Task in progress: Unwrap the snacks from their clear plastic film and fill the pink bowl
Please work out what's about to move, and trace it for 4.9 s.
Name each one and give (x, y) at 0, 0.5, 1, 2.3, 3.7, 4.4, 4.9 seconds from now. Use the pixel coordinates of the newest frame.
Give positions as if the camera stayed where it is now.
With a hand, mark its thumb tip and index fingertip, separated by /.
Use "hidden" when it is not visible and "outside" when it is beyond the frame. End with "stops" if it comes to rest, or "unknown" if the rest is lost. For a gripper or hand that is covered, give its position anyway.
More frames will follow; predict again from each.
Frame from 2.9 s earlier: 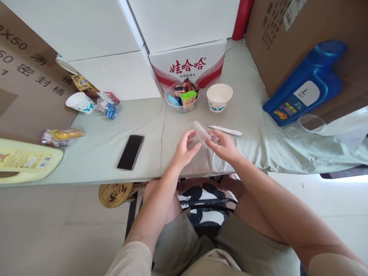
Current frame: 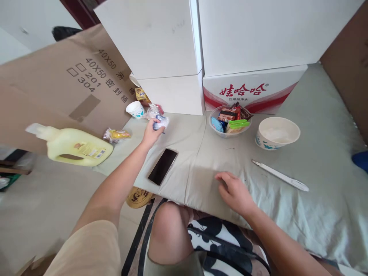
blue snack packet: (159, 124) (244, 169) (232, 155) (245, 167) (252, 175) (252, 177) (254, 181)
clear plastic film: (159, 120) (247, 168) (235, 151) (246, 164) (248, 170) (243, 174) (245, 183)
white utility knife: (281, 176) (281, 176) (273, 168) (290, 167) (286, 165) stops
left hand: (165, 128)/(161, 122) (254, 180)/(238, 154) (239, 159)/(223, 142) (245, 174)/(241, 154) (228, 165)/(227, 164) (227, 172)/(228, 168) (230, 180)/(230, 182)
right hand: (221, 184)/(214, 179) (255, 172)/(255, 164) (280, 171)/(278, 163) (275, 172)/(266, 157) (282, 175)/(268, 167) (268, 179)/(259, 179) (258, 206)/(251, 207)

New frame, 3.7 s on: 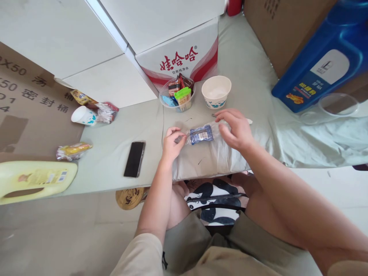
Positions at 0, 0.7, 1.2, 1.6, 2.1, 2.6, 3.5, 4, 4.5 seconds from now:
blue snack packet: (201, 136) (202, 137) (204, 139) (201, 144) (200, 144) (196, 149) (206, 144) (222, 134) (160, 77)
clear plastic film: (199, 133) (197, 138) (199, 144) (200, 149) (198, 148) (191, 151) (186, 150) (188, 149) (182, 143)
left hand: (186, 137)/(186, 136) (187, 143)/(188, 139) (191, 148)/(192, 149) (190, 160)/(187, 159) (184, 154)/(183, 147) (185, 149)/(184, 153) (174, 137)/(171, 140) (171, 139)/(166, 145) (171, 141)/(163, 147)
right hand: (220, 126)/(211, 124) (213, 133)/(209, 137) (213, 158)/(211, 161) (218, 149)/(214, 145) (215, 145)/(212, 139) (205, 153)/(192, 145) (209, 151)/(201, 137) (213, 139)/(217, 129) (158, 87)/(166, 77)

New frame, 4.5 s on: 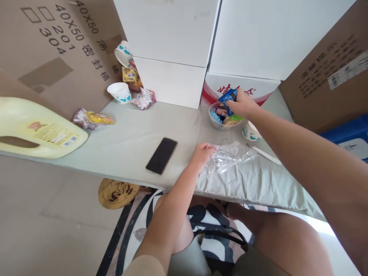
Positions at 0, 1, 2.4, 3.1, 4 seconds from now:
blue snack packet: (229, 97) (223, 111) stops
clear plastic film: (229, 156) (220, 155) (222, 163) (230, 172) (233, 165)
left hand: (216, 150)/(207, 153) (214, 149)/(204, 151) (214, 162)/(209, 165) (222, 177)/(212, 178) (215, 160)/(206, 157)
right hand: (226, 103)/(231, 98) (230, 156)/(227, 146) (244, 186)/(243, 178) (247, 171)/(243, 159) (253, 174)/(252, 162)

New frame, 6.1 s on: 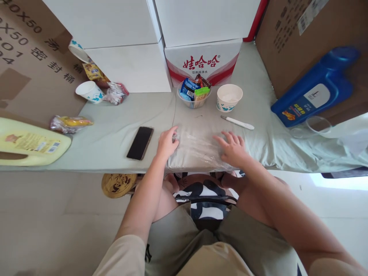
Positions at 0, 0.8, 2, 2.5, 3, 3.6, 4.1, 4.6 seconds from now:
clear plastic film: (198, 147) (203, 133) (204, 147) (202, 139) (204, 138) (201, 142) (217, 90) hidden
left hand: (175, 141)/(178, 128) (182, 128)/(187, 128) (198, 142)/(192, 130) (196, 139)/(195, 135) (192, 141)/(189, 135) (199, 136)/(197, 136) (215, 95)/(217, 94) unknown
right hand: (225, 156)/(214, 139) (210, 141)/(210, 141) (212, 142)/(214, 127) (210, 142)/(208, 138) (213, 139)/(218, 129) (206, 143)/(205, 143) (201, 145)/(196, 144) (204, 142)/(198, 143)

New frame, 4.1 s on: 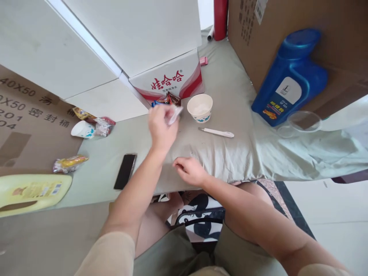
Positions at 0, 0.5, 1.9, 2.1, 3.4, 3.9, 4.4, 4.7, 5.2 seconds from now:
yellow snack packet: (73, 161) (73, 161) hidden (100, 149) (190, 145) (166, 144) (177, 141) (156, 136) (180, 147)
crinkled clear plastic film: (70, 163) (70, 163) hidden (103, 148) (185, 142) (167, 141) (179, 137) (155, 133) (178, 145)
white utility knife: (217, 132) (217, 132) (217, 132) (217, 132) (217, 132) (213, 132) (186, 139) (189, 141) (205, 135)
right hand: (178, 169)/(172, 169) (179, 166)/(173, 167) (181, 169)/(181, 169) (183, 168)/(183, 168) (179, 150)/(186, 139) (213, 137)/(215, 129) (185, 145)/(187, 150) (188, 145)/(188, 145) (188, 150)/(183, 139)

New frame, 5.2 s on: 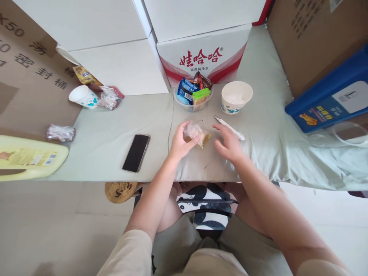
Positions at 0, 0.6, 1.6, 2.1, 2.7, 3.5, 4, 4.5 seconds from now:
yellow snack packet: (197, 136) (197, 135) (205, 141) (207, 160) (210, 161) (247, 139) (180, 60) (172, 83)
crinkled clear plastic film: (194, 133) (192, 134) (202, 143) (203, 162) (200, 179) (209, 162) (210, 145) (200, 131)
left hand: (200, 137)/(191, 125) (181, 132)/(178, 124) (192, 147)/(194, 147) (192, 167)/(194, 161) (197, 165)/(194, 160) (188, 147)/(190, 147) (187, 142)/(190, 143) (186, 142)/(190, 142)
right hand: (215, 140)/(210, 127) (213, 140)/(211, 131) (218, 140)/(213, 136) (222, 158)/(220, 159) (223, 170)/(219, 162) (235, 140)/(244, 127) (182, 71)/(179, 54) (170, 66)/(176, 79)

